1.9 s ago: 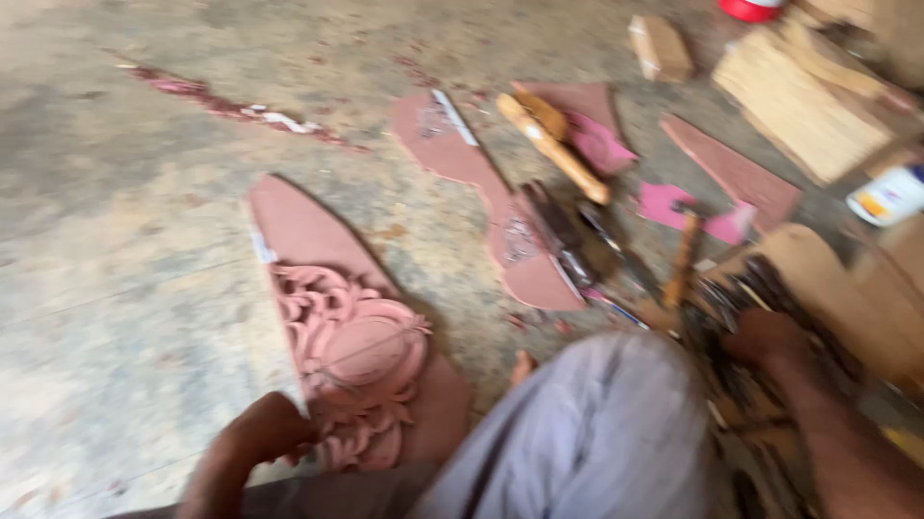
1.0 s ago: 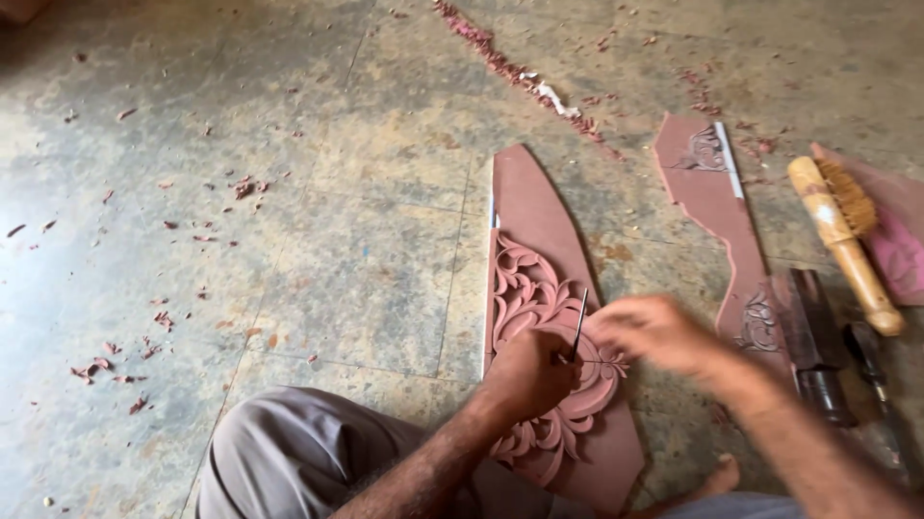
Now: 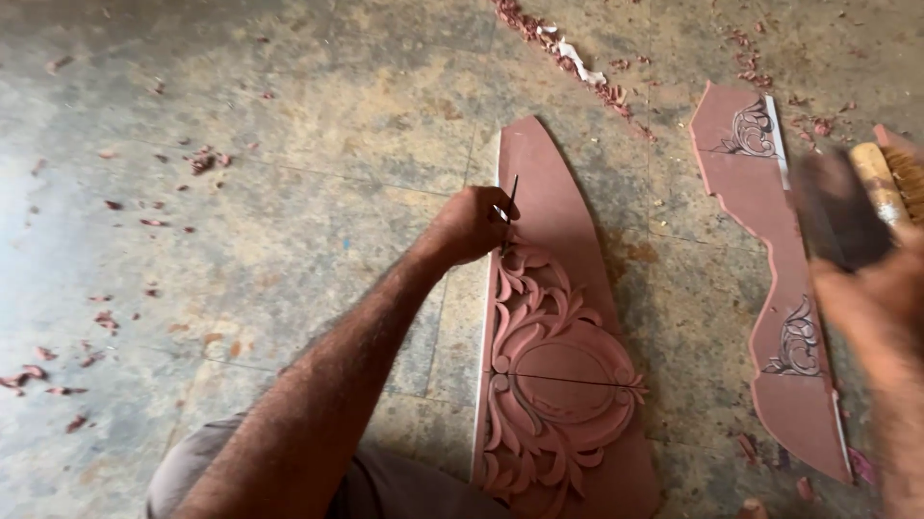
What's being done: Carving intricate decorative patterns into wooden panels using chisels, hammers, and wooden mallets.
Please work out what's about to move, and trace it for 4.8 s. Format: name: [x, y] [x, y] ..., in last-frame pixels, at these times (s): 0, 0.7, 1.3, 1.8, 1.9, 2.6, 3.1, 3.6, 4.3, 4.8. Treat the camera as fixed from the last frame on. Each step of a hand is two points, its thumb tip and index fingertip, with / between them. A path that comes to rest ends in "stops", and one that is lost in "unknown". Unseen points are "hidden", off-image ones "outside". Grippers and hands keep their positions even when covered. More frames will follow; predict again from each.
thin metal chisel: [511, 206] [505, 204] [501, 204] [501, 204] [502, 206] [500, 207] [502, 209] [505, 210] [499, 235] [499, 238]
dark wooden mallet: [845, 223] [592, 179] [590, 165] [580, 161] [586, 171] [575, 169] [583, 174] [584, 179] [694, 270] [703, 271]
left hand: [508, 229]/[512, 219] [498, 225]/[504, 227] [500, 232]/[501, 230] [496, 228]/[499, 233] [495, 228]/[500, 233] [499, 232]/[500, 234] [499, 234]/[501, 235] [497, 236]/[499, 242] [491, 262]/[486, 255] [487, 263]/[485, 257]
right hand: [803, 258]/[851, 229] [590, 217]/[589, 147] [587, 205]/[581, 138] [586, 204]/[575, 138] [589, 201]/[575, 136] [581, 205]/[576, 134] [579, 206]/[578, 135] [577, 213]/[575, 144] [683, 297]/[715, 273] [593, 326]/[606, 334]

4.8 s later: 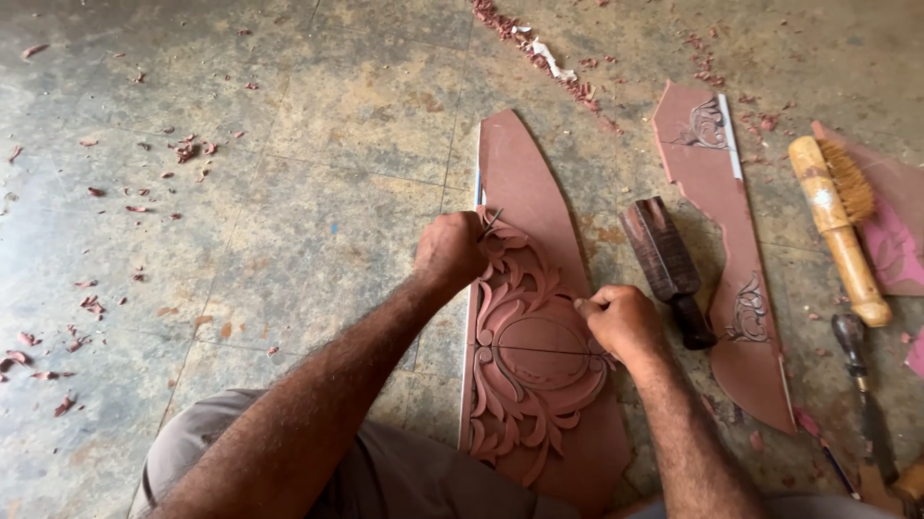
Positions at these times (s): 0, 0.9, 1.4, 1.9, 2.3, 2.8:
thin metal chisel: [489, 225] [436, 183] [353, 138] [370, 158] [587, 314] [574, 339]
left hand: [478, 249]/[477, 243] [445, 194]/[441, 191] [353, 105]/[360, 116] [373, 127]/[381, 138] [592, 301]/[588, 309] [555, 335]/[541, 335]
right hand: [578, 304]/[590, 312] [645, 286]/[645, 279] [661, 343]/[652, 326] unknown

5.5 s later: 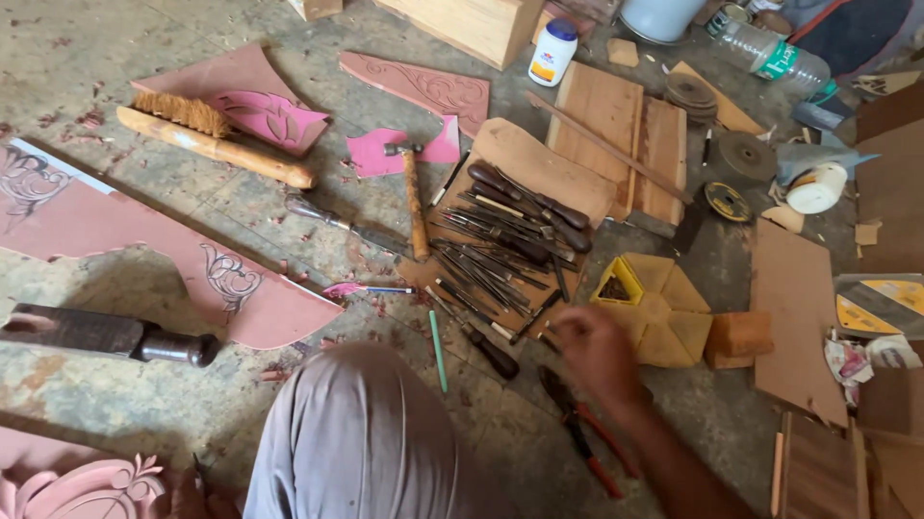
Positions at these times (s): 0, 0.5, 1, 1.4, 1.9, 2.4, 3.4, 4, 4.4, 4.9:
right hand: [565, 322]/[564, 318] [617, 313]/[642, 293] [624, 345]/[630, 307] [664, 298]/[669, 287] [625, 340]/[630, 321] [676, 351]/[656, 309] [649, 283]/[637, 257] [658, 292]/[662, 293] [625, 268]/[626, 264] [424, 272]/[424, 268]

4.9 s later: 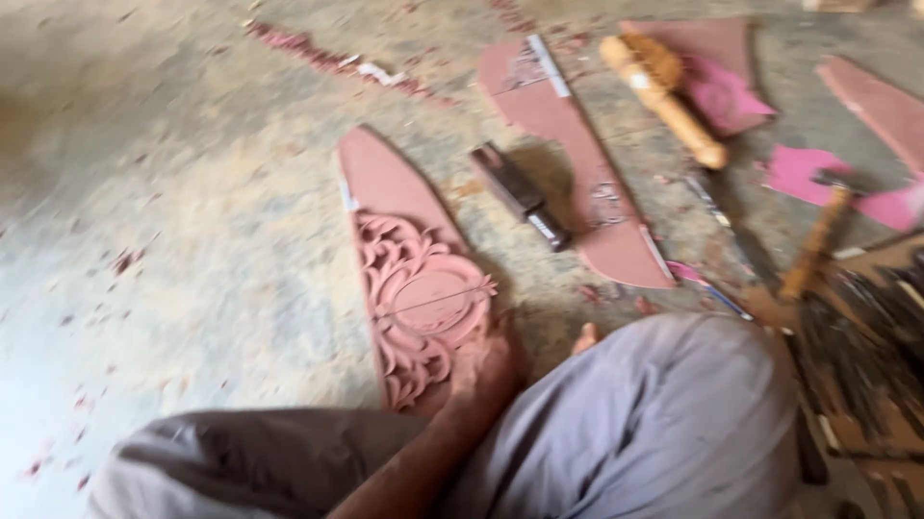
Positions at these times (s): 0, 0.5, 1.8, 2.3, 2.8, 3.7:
left hand: [491, 366]/[485, 333] [508, 349]/[497, 303] [391, 326]/[375, 280] [386, 290]/[369, 243] [371, 267]/[364, 252] [387, 269]/[379, 247]
right hand: [727, 288]/[727, 284] [749, 357]/[749, 349] unknown

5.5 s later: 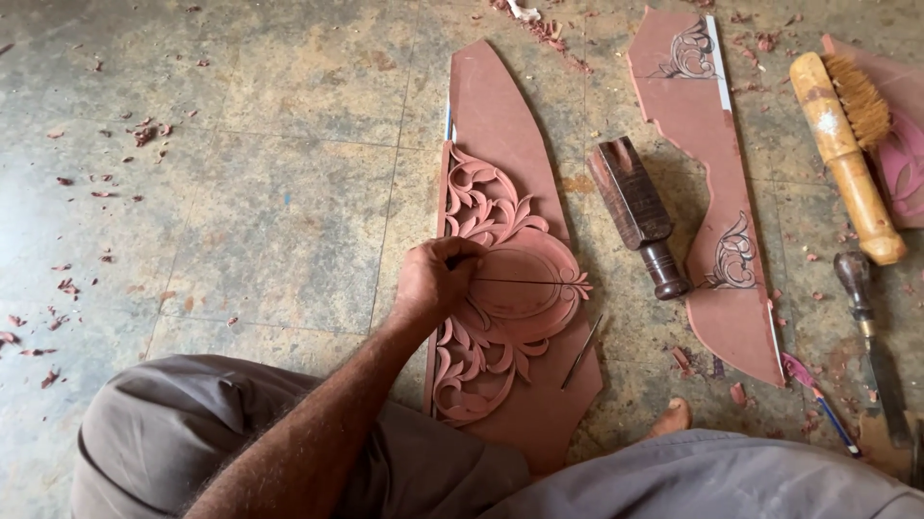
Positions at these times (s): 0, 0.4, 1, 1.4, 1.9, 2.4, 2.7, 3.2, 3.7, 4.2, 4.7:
wooden-handled ball-peen hammer: hidden [839, 189] [552, 261] [543, 263] [571, 228] [554, 246] [564, 234] [537, 260] [543, 250] [555, 241] [618, 217]
left hand: [477, 262]/[481, 253] [478, 265]/[480, 252] [473, 270]/[468, 224] [474, 272]/[465, 222] [439, 244]/[433, 216] [438, 248]/[435, 234] stops

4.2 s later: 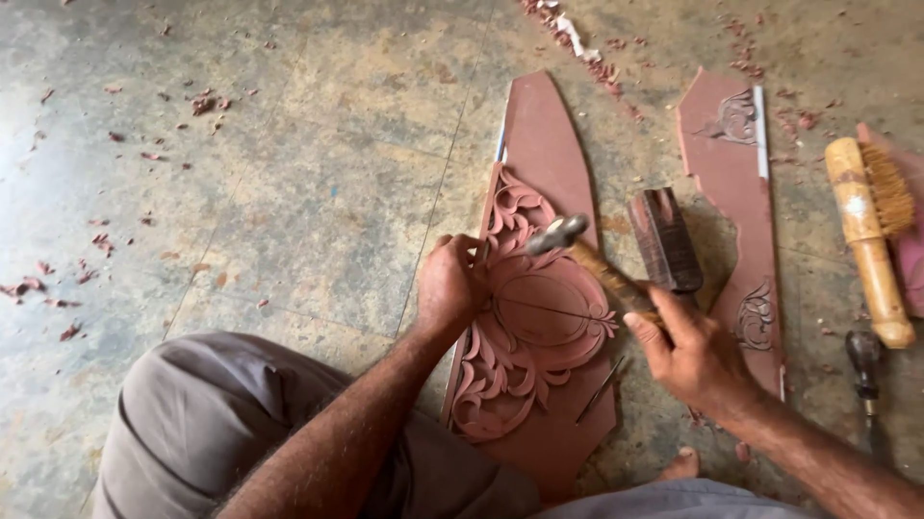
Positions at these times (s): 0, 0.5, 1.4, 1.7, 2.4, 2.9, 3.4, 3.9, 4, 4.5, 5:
thin metal chisel: [599, 389] [599, 389] [599, 389] [599, 389] [599, 389] [599, 389] [599, 389] hidden hidden hidden [488, 190]
dark wooden mallet: [666, 249] [666, 249] [666, 249] [666, 249] [666, 249] [666, 249] [666, 249] [666, 249] [666, 249] [666, 249] [688, 253]
wooden-handled ball-peen hammer: [606, 274] [675, 266] [870, 302] [866, 300] outside outside outside outside outside outside hidden
left hand: [481, 262]/[477, 245] [477, 260]/[478, 243] [481, 322]/[481, 288] [488, 333]/[475, 300] [499, 337]/[479, 294] [505, 344]/[478, 287] [511, 353]/[483, 312] [631, 403]/[628, 372] [641, 404]/[633, 372] [607, 340]/[600, 325] [490, 174]/[490, 156]
right hand: [631, 322]/[635, 292] [701, 317]/[708, 286] [848, 350]/[852, 332] [842, 348]/[853, 339] outside outside outside outside outside [686, 270]/[723, 270] [673, 269]/[709, 263]

